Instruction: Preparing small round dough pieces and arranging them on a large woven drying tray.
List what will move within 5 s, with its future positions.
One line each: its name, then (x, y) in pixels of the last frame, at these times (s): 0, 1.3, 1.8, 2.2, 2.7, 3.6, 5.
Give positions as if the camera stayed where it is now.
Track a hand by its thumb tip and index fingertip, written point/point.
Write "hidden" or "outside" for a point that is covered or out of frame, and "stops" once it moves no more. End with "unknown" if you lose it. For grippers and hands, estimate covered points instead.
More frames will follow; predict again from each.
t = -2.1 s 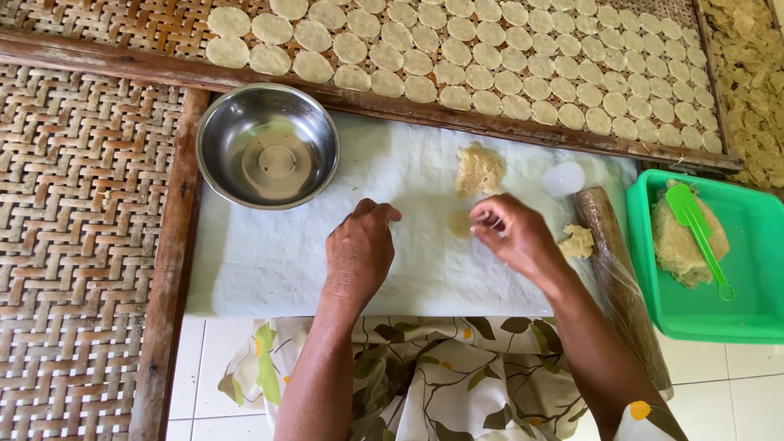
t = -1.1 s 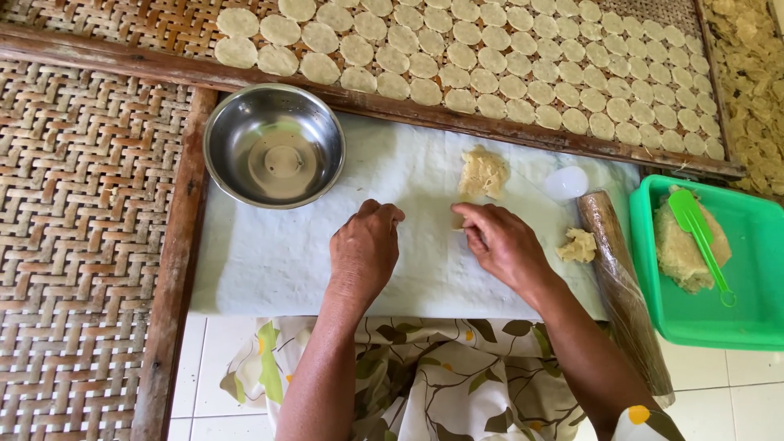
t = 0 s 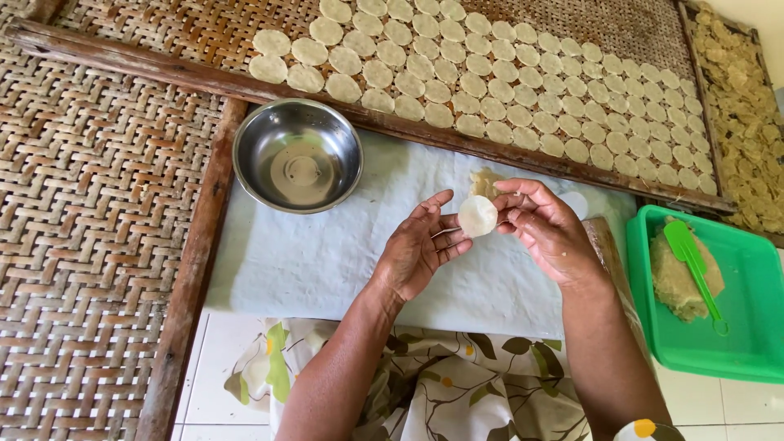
thin round dough disc: (478, 216) (498, 228) (496, 233) (494, 235) (499, 210) (283, 1) (302, 21)
left hand: (428, 202)/(450, 194) (467, 238)/(478, 233) (472, 243)/(478, 237) (472, 243)/(476, 242) (465, 248)/(470, 245) (460, 273)/(457, 262) (459, 275)/(457, 263)
right hand: (513, 213)/(501, 187) (524, 221)/(507, 183) (522, 226)/(498, 187) (522, 226)/(497, 191) (537, 198)/(510, 166) outside (323, 18)/(318, 0)

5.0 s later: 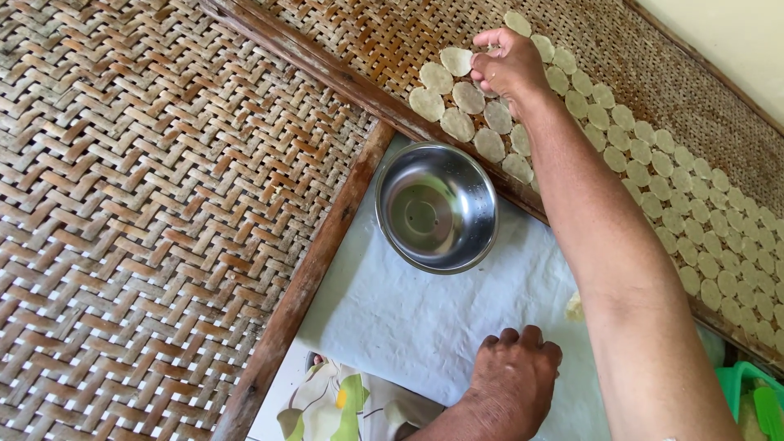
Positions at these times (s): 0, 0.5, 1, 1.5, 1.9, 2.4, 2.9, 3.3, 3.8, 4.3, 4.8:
thin round dough disc: (457, 60) (456, 65) (443, 47) (453, 67) (454, 69) (484, 58) stops
small dough scrap: (691, 429) (691, 429) (691, 429) (691, 429) (691, 429) (691, 429) (691, 429) (701, 422) (687, 427) (595, 293) hidden
larger piece of dough: (576, 306) (576, 306) (576, 306) (576, 306) (576, 306) (576, 306) (576, 306) (576, 306) (576, 306) (579, 298) (589, 316)
left hand: (548, 383)/(545, 367) (542, 383)/(543, 369) (535, 386)/(541, 368) (532, 390)/(538, 371) (533, 394)/(539, 372) (543, 371)/(542, 362) (548, 354)/(541, 346) (497, 374)/(538, 369) (473, 350)/(509, 347) (478, 350)/(504, 347) (473, 351)/(497, 345)
right hand: (476, 63)/(476, 43) (474, 67)/(477, 47) (459, 40)/(461, 23) (470, 70)/(473, 48) (476, 75)/(464, 50) (537, 84)/(517, 62) (712, 408)/(722, 381) (669, 414)/(693, 394) (665, 405)/(667, 389) (598, 288)/(600, 269) (581, 290)/(575, 280)

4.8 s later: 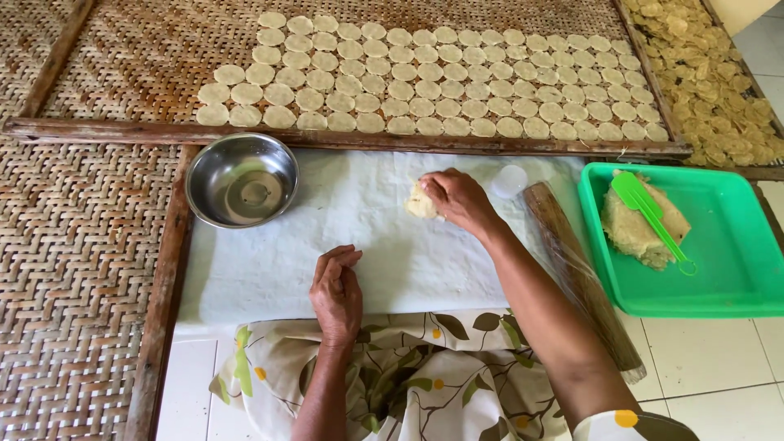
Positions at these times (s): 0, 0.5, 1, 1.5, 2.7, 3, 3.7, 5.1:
larger piece of dough: (423, 200) (428, 204) (449, 242) stops
plastic-wrapped wooden rolling pin: (581, 279) (581, 279) (581, 279) (567, 262) (452, 237) (461, 252) (466, 258) (459, 259)
left hand: (342, 269)/(355, 255) (344, 266)/(356, 253) (344, 267)/(357, 255) (345, 268)/(358, 257) (398, 218)/(389, 187) (399, 260)/(385, 225) (419, 255)/(405, 216) (414, 238)/(396, 197)
right hand: (424, 185)/(423, 182) (418, 216)/(425, 179) (460, 240)/(461, 218) (550, 278)/(569, 229) (441, 225)/(439, 194) (440, 259)/(445, 216) (449, 255)/(452, 217) (466, 240)/(455, 212)

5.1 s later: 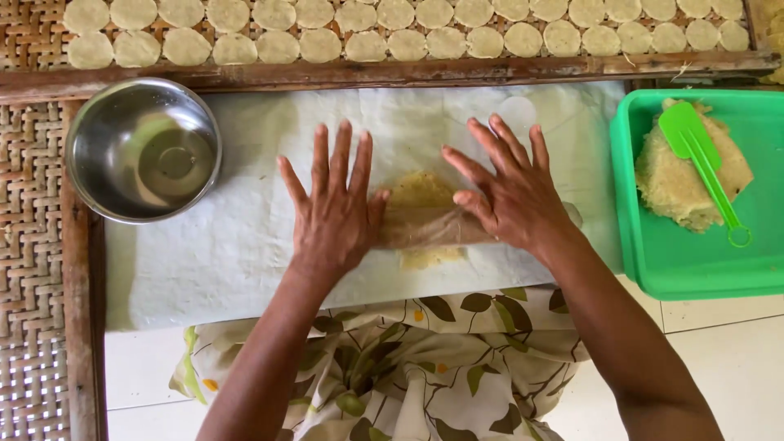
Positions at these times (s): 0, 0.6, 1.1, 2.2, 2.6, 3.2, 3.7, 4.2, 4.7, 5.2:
plastic-wrapped wooden rolling pin: (443, 225) (445, 263) (448, 279) (449, 276) (441, 205) (441, 217) (440, 231) (441, 267) (441, 229) (442, 261)
left hand: (389, 189)/(365, 133) (396, 271)/(367, 222) (396, 304)/(387, 249) (388, 277)/(364, 230) (378, 131)/(359, 79) (377, 180)/(361, 132) (380, 206)/(360, 167) (381, 268)/(357, 221) (385, 188)/(360, 135) (394, 263)/(363, 215)
right hand: (457, 194)/(447, 149) (461, 268)/(471, 208) (471, 275)/(473, 225) (464, 264)/(463, 216) (467, 125)/(475, 100) (449, 157)/(443, 118) (449, 183)/(443, 141) (454, 243)/(455, 192) (450, 176)/(447, 133) (451, 262)/(458, 198)

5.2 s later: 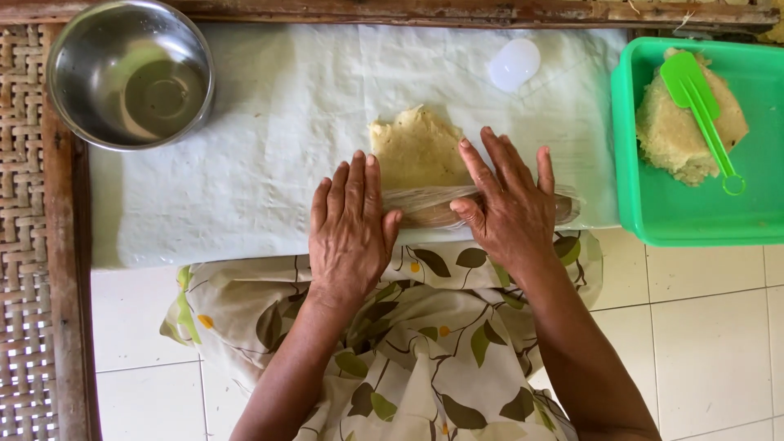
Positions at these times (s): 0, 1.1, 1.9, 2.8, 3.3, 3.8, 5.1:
plastic-wrapped wooden rolling pin: (446, 207) (428, 132) (424, 150) (425, 160) (433, 193) (434, 166) (404, 97)
left hand: (396, 209)/(367, 158) (393, 144)/(363, 64) (367, 122)/(343, 82) (364, 125)/(340, 65) (364, 191)/(337, 142) (369, 119)/(346, 55) (310, 189)/(254, 106)
right hand: (456, 206)/(465, 143) (443, 166)/(443, 99) (440, 124)/(430, 82) (445, 113)/(435, 73) (451, 169)/(453, 115) (453, 109)/(452, 62) (431, 228)/(435, 212)

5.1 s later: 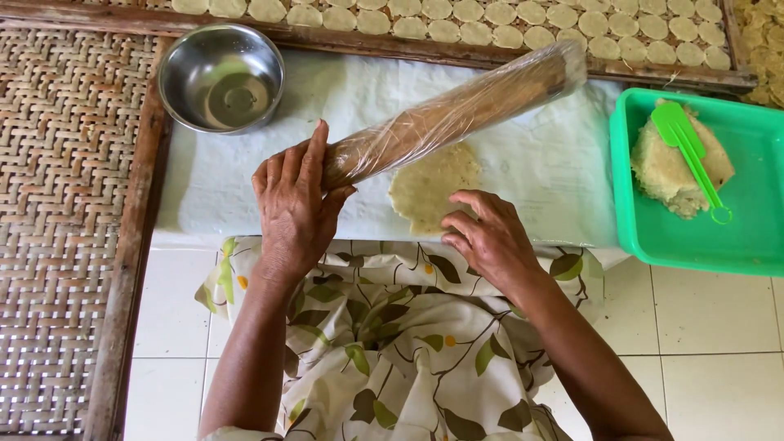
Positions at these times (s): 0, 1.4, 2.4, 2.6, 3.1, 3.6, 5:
larger piece of dough: (435, 187) (437, 160) stops
plastic-wrapped wooden rolling pin: (426, 126) (438, 183) (436, 185) (437, 194) (437, 194) (438, 211) (446, 170)
left hand: (348, 194)/(318, 124) (397, 146)/(377, 107) (392, 143)/(385, 99) (389, 161)/(379, 126) (386, 175)/(371, 146) (390, 238)/(385, 174) (407, 163)/(383, 129)
right hand: (444, 241)/(448, 227) (475, 137)/(471, 110) (470, 138)/(465, 110) (465, 154)/(461, 127) (463, 166)/(459, 136) (469, 209)/(463, 166) (469, 139)/(457, 119)

